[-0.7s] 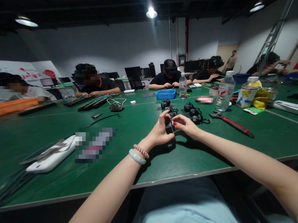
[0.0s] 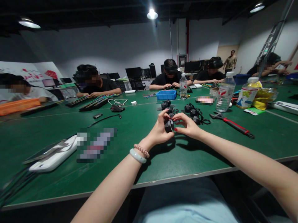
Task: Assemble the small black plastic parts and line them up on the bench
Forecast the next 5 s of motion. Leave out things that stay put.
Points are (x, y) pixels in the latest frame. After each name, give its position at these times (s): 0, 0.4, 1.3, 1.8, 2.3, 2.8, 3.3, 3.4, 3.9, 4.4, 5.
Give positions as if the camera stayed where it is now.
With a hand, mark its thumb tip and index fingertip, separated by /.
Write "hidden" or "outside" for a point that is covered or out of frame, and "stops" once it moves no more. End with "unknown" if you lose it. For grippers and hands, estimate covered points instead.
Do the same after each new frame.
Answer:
left hand: (173, 132)/(169, 111) (173, 133)/(170, 112) (173, 134)/(171, 112) (173, 134)/(171, 112) (173, 134)/(171, 112) (173, 134)/(170, 112) (172, 134)/(171, 112) (173, 134)/(170, 112) (174, 137)/(172, 117) (174, 138)/(173, 118) (177, 136)/(171, 116)
right hand: (176, 130)/(173, 120) (175, 131)/(173, 121) (175, 131)/(173, 121) (175, 131)/(173, 121) (175, 129)/(172, 121) (175, 127)/(172, 122) (174, 127)/(172, 122) (174, 126)/(172, 122) (174, 129)/(173, 127) stops

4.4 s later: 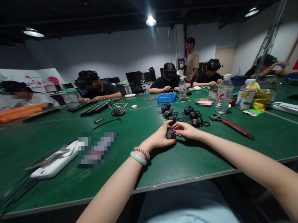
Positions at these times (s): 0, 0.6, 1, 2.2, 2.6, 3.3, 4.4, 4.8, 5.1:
right hand: (175, 133)/(173, 129) (176, 133)/(173, 130) (178, 135)/(172, 129) (178, 139)/(173, 131) stops

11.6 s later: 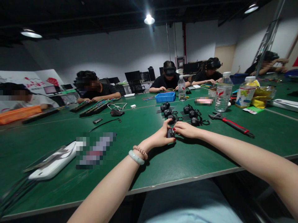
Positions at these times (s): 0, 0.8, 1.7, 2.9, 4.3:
right hand: (174, 129)/(176, 133) (177, 138)/(171, 129) (175, 135)/(172, 129) (174, 132)/(172, 130) (177, 138)/(172, 129)

